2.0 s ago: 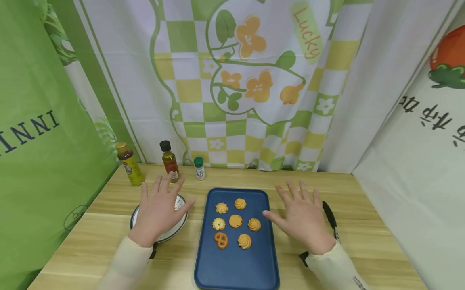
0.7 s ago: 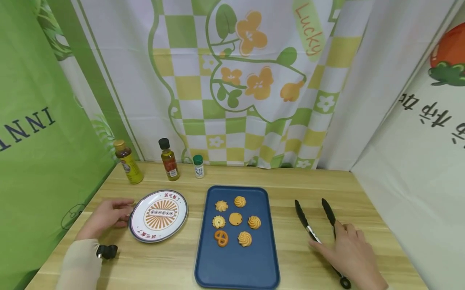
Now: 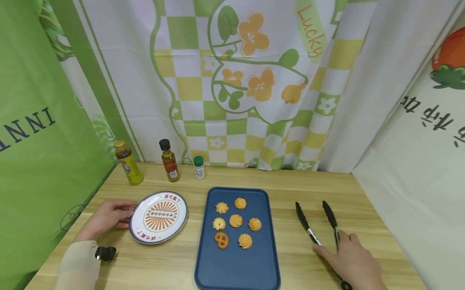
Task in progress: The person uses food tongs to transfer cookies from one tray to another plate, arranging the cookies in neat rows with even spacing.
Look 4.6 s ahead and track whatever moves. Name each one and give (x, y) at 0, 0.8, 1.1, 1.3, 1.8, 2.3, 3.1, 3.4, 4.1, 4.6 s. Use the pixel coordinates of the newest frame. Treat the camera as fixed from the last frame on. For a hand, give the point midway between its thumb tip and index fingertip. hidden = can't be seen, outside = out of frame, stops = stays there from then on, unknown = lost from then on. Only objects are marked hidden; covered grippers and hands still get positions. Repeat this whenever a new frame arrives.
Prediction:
black-tipped metal tongs: (325, 238) (325, 237) (319, 236) (314, 234) (311, 231) (281, 223) (252, 221) (250, 221) (247, 220) (245, 219)
right hand: (329, 238) (327, 245) (322, 242) (318, 236) (312, 234) (286, 226) (259, 227) (258, 228) (255, 225) (253, 223)

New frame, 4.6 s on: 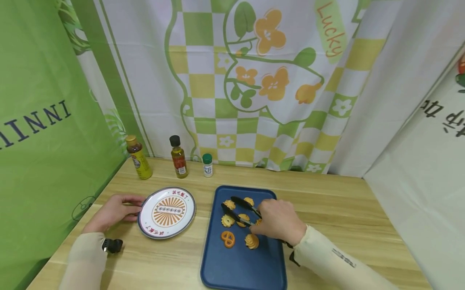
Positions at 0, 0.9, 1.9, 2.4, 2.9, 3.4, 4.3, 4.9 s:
black-tipped metal tongs: (257, 221) (257, 219) (217, 213) (193, 209) (190, 210) (194, 211) (244, 216) (269, 218)
flower-shaped orange cookie: (230, 205) (228, 200) (189, 198) (166, 200) stops
right hand: (261, 224) (260, 220) (222, 216) (197, 215) (192, 216) (198, 217) (243, 214) (268, 220)

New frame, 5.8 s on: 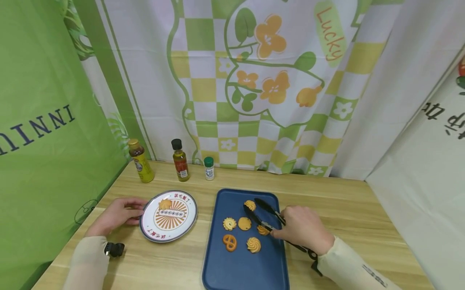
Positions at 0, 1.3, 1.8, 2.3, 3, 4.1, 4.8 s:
black-tipped metal tongs: (278, 226) (274, 223) (261, 221) (244, 219) (212, 217) (204, 214) (208, 215)
swirled orange cookie: (250, 205) (244, 201) (230, 199) (211, 200) (182, 203) stops
right hand: (279, 229) (275, 227) (263, 224) (244, 223) (217, 221) (209, 219) (213, 220)

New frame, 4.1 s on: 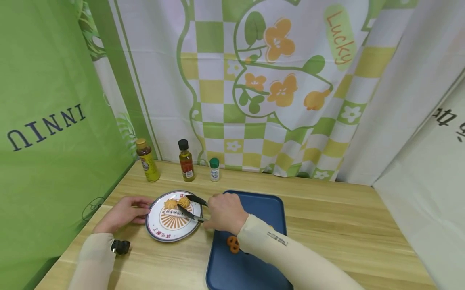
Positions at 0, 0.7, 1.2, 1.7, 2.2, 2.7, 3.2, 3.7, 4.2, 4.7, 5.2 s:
black-tipped metal tongs: (209, 214) (213, 216) (231, 211) (250, 224) (259, 239) (264, 242) (264, 241) (264, 241) (258, 236) (237, 230) (209, 230)
pale scalloped cookie with hole: (234, 225) (234, 225) (234, 225) (234, 225) (234, 225) (234, 225) (235, 223) (235, 223) (228, 217) (208, 212) (182, 217)
right hand: (213, 219) (218, 221) (230, 213) (250, 224) (260, 242) (266, 248) (267, 248) (267, 247) (261, 240) (239, 236) (216, 235)

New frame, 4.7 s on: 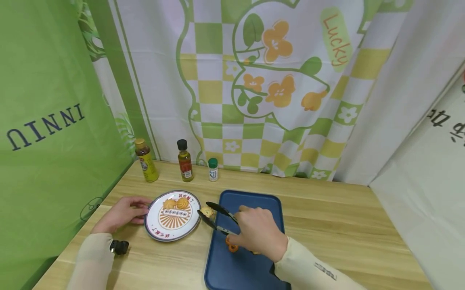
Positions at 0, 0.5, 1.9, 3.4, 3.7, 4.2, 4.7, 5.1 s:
black-tipped metal tongs: (235, 229) (208, 230) (186, 227) (239, 251) (254, 251) (272, 248) (277, 249) (276, 248)
pale scalloped cookie with hole: (206, 212) (181, 217) (160, 216) stops
right hand: (238, 235) (215, 235) (192, 232) (236, 251) (250, 249) (270, 247) (276, 247) (276, 249)

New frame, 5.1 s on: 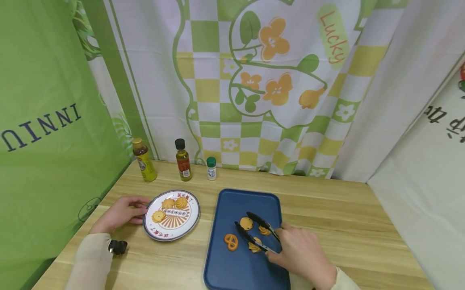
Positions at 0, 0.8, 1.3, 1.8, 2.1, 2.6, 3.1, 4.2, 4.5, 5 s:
black-tipped metal tongs: (275, 246) (274, 243) (276, 244) (279, 242) (280, 240) (264, 235) (232, 230) (195, 226) stops
flat round orange cookie: (246, 223) (247, 222) (249, 225) (254, 223) (254, 220) (238, 213) (207, 212) (172, 213) (171, 219) (171, 219)
right hand: (275, 247) (275, 247) (277, 247) (279, 244) (279, 242) (263, 235) (235, 232) (202, 230) stops

